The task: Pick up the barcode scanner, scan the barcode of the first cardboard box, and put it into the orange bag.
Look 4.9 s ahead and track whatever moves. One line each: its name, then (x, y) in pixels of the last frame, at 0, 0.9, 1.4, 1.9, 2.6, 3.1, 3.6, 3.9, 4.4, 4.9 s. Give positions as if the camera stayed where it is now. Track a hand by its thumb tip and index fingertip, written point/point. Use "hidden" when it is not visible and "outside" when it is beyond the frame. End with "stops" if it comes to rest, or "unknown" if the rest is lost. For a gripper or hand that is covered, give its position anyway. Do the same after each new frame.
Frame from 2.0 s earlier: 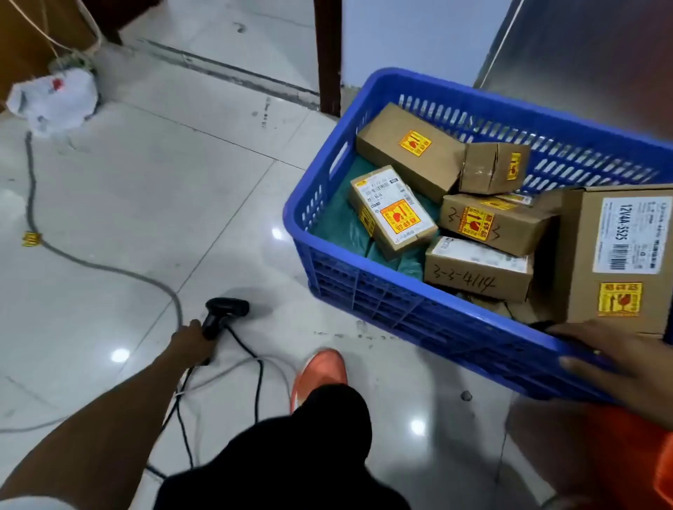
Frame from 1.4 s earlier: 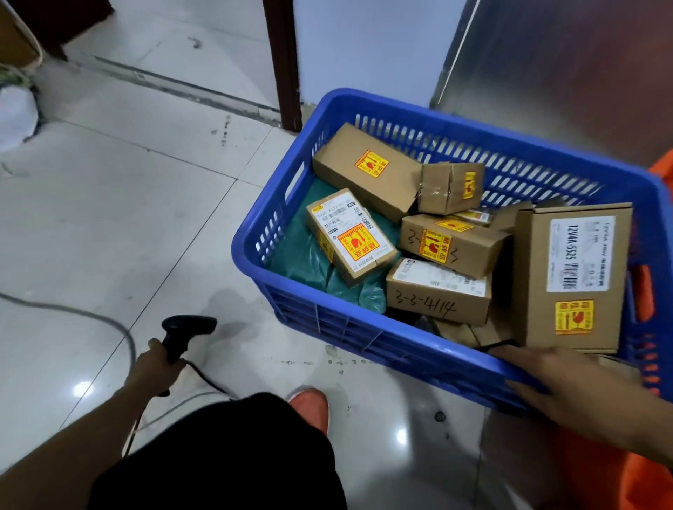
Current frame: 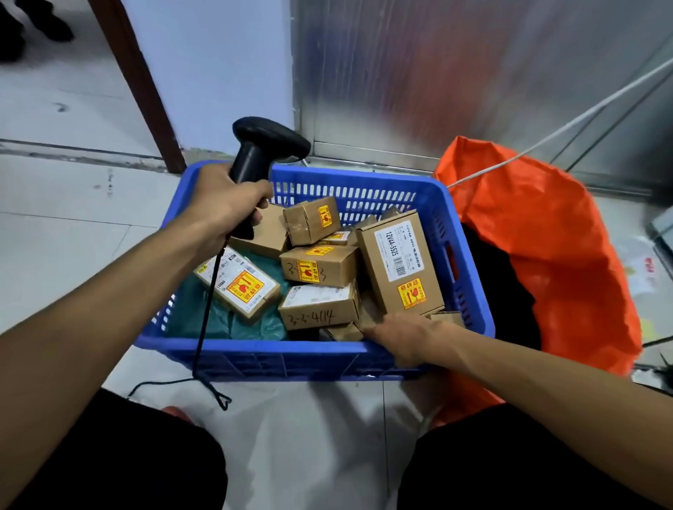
black barcode scanner: (260, 150) (283, 161) (302, 173) (296, 168) (325, 164) (336, 174) (348, 201) stops
flat cardboard box labeled 12V4A-5525: (401, 265) (401, 265) (401, 288) (396, 288) (400, 265) (415, 233) (412, 233) stops
left hand: (270, 188)/(266, 182) (289, 193)/(288, 189) (306, 199)/(307, 194) (306, 196)/(307, 192) (329, 191)/(328, 188) (339, 199)/(337, 198) (353, 221)/(344, 222) (351, 224)/(346, 218) (350, 225)/(343, 222) (349, 227)/(341, 226)
right hand: (388, 356)/(367, 337) (365, 237)/(361, 231) (409, 241)/(406, 223) (401, 287)/(407, 264) (403, 248)/(417, 243) (426, 209)/(430, 215) (417, 208)/(418, 212) stops

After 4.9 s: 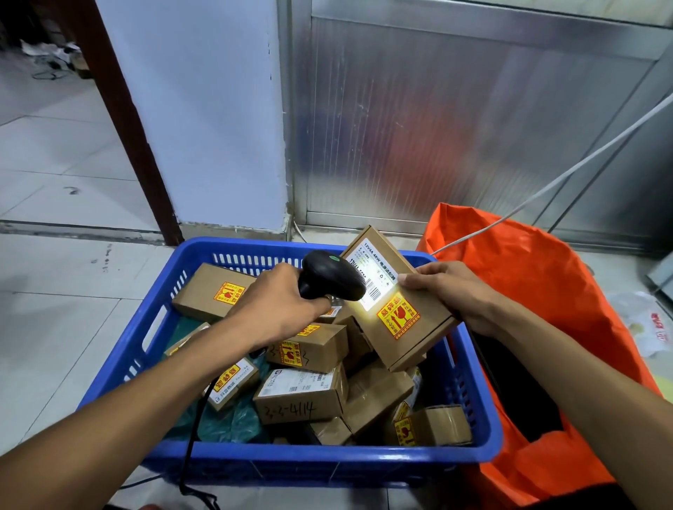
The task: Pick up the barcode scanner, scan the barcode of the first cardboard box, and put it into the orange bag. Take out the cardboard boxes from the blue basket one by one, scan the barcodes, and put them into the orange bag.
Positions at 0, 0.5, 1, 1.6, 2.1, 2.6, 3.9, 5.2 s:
black barcode scanner: (327, 277) (329, 278) (331, 279) (341, 285) (346, 291) (340, 294) (333, 306) (314, 288)
flat cardboard box labeled 12V4A-5525: (397, 298) (398, 300) (399, 302) (477, 296) (555, 330) (555, 334) (498, 389) (509, 418)
left hand: (328, 299)/(320, 298) (331, 302)/(323, 296) (330, 302)/(319, 303) (341, 306)/(332, 307) (350, 314)/(336, 318) (342, 316)/(333, 315) (334, 329)/(320, 326) (311, 312)/(308, 297)
right hand: (396, 278)/(400, 281) (396, 278)/(400, 281) (397, 282)/(400, 285) (477, 280)/(483, 281) (549, 317)/(552, 325) (551, 324)/(556, 332) (497, 377)/(497, 379) (409, 397)/(414, 395)

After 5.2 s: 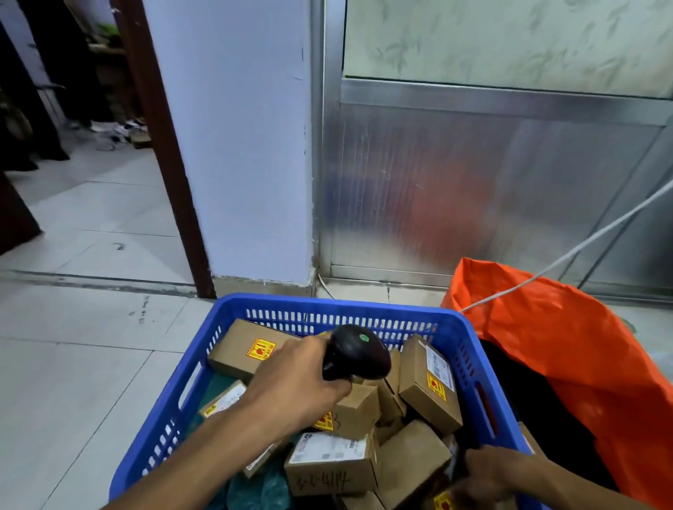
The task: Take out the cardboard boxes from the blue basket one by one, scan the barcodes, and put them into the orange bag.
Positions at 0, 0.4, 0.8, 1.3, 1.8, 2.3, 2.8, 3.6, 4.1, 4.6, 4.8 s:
black barcode scanner: (353, 353) (350, 358) (355, 360) (353, 359) (356, 361) (352, 354) (353, 330) (352, 330) (349, 328) (344, 329) (342, 327)
small cardboard box with yellow stickers: (463, 498) (445, 458) (426, 416) (417, 366) (410, 383) (408, 350) (406, 312) (406, 309) (405, 313) (409, 316) (408, 318)
left hand: (352, 377)/(348, 362) (346, 382)/(342, 368) (352, 384)/(346, 372) (351, 382)/(344, 371) (354, 384)/(347, 372) (352, 376)/(343, 369) (359, 356)/(353, 364) (360, 351)/(352, 369) (357, 347)/(345, 364) (349, 351)/(339, 357) (348, 350)/(337, 355)

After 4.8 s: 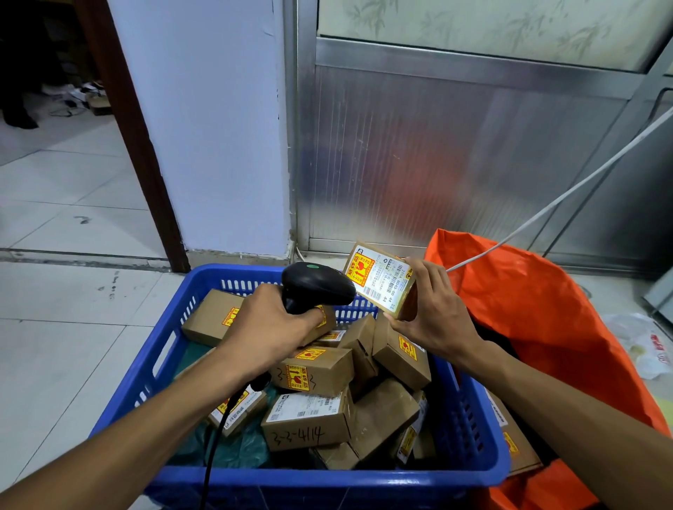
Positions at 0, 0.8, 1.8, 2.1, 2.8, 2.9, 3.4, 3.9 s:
black barcode scanner: (313, 287) (314, 289) (310, 286) (314, 287) (325, 306) (326, 314) (327, 309) (325, 306)
small cardboard box with yellow stickers: (380, 281) (381, 281) (381, 282) (378, 287) (361, 342) (362, 346) (366, 349) (367, 355)
left hand: (319, 309)/(309, 314) (318, 311)/(307, 323) (317, 309)/(306, 328) (320, 311)/(311, 320) (319, 327)/(300, 330) (320, 335)/(299, 337) (321, 333)/(305, 333) (319, 329)/(302, 328)
right hand: (383, 318)/(404, 260) (386, 318)/(404, 262) (387, 322)/(405, 263) (384, 322)/(402, 263) (393, 363)/(373, 304) (395, 363)/(373, 304) (403, 366)/(378, 310) (412, 367)/(378, 313)

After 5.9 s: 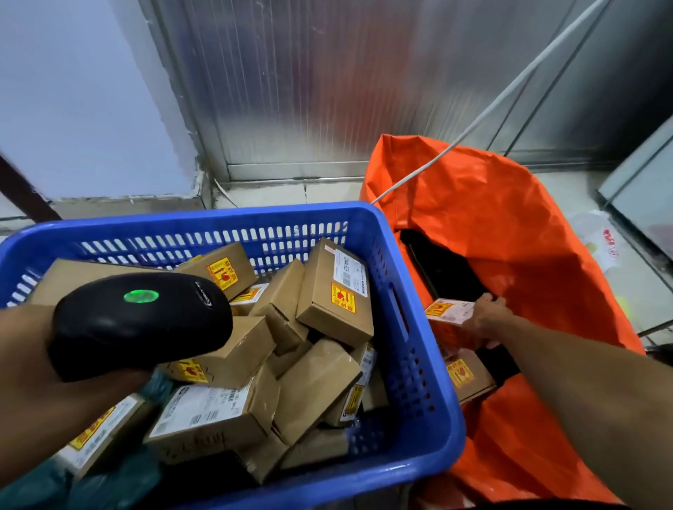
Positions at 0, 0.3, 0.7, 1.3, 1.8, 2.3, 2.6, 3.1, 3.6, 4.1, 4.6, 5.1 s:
black barcode scanner: hidden (145, 313) (72, 309) outside outside (209, 243) (218, 259) (142, 292) (200, 252) (135, 283) (82, 318) (145, 308)
small cardboard box with yellow stickers: (454, 320) (457, 336) (458, 354) stops
cardboard box marked 3-3-4114: (213, 415) (213, 415) (213, 415) (213, 415) (211, 415) (180, 449) (220, 385) (243, 348) (270, 302) (308, 292) (258, 317) (268, 308)
right hand: (448, 328)/(491, 300) (460, 337)/(480, 311) (430, 299)/(439, 310) (270, 391)/(277, 375) (229, 453)/(262, 369) outside/(231, 371) (228, 467)/(271, 313) (265, 409)/(291, 283) (284, 336)/(308, 251) (316, 341)/(352, 245) (292, 367)/(297, 262) (301, 363)/(298, 262)

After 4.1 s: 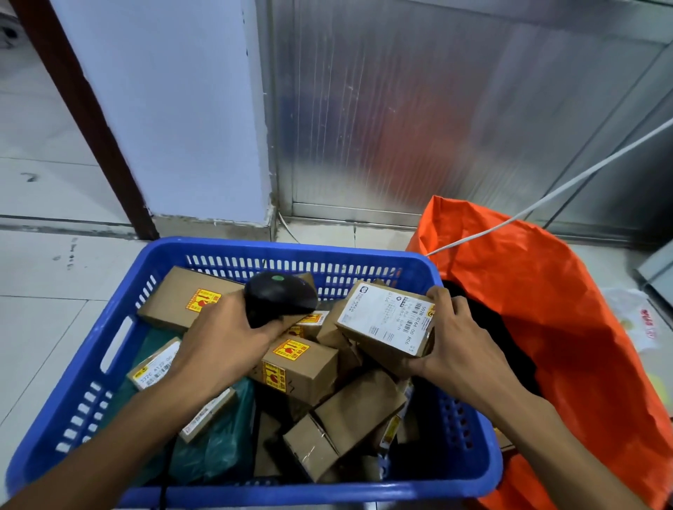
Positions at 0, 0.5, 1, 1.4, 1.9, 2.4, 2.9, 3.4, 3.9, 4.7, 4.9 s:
black barcode scanner: (278, 298) (267, 316) (301, 316) (312, 320) (314, 316) (313, 312) (313, 315) (314, 319) (326, 329) (322, 335) (325, 339)
cardboard box marked 3-3-4114: (387, 324) (348, 337) (356, 332) (383, 312) (384, 305) (378, 308) (377, 309) (376, 309) (367, 320) (367, 357) (360, 381)
left hand: (285, 314)/(270, 318) (270, 336)/(251, 344) (301, 336)/(277, 347) (307, 345)/(289, 358) (320, 339)/(311, 339) (318, 332)/(302, 346) (317, 335)/(307, 344) (317, 338)/(307, 347) (328, 350)/(313, 352) (317, 358)/(301, 359) (315, 363)/(303, 357)
right hand: (393, 362)/(425, 293) (373, 379)/(387, 300) (379, 377)/(389, 300) (384, 350)/(423, 290) (391, 342)/(425, 285) (379, 342)/(418, 287) (381, 343)/(417, 285) (382, 344)/(416, 286) (375, 357)/(399, 292) (410, 375)/(384, 308) (407, 400)/(374, 327)

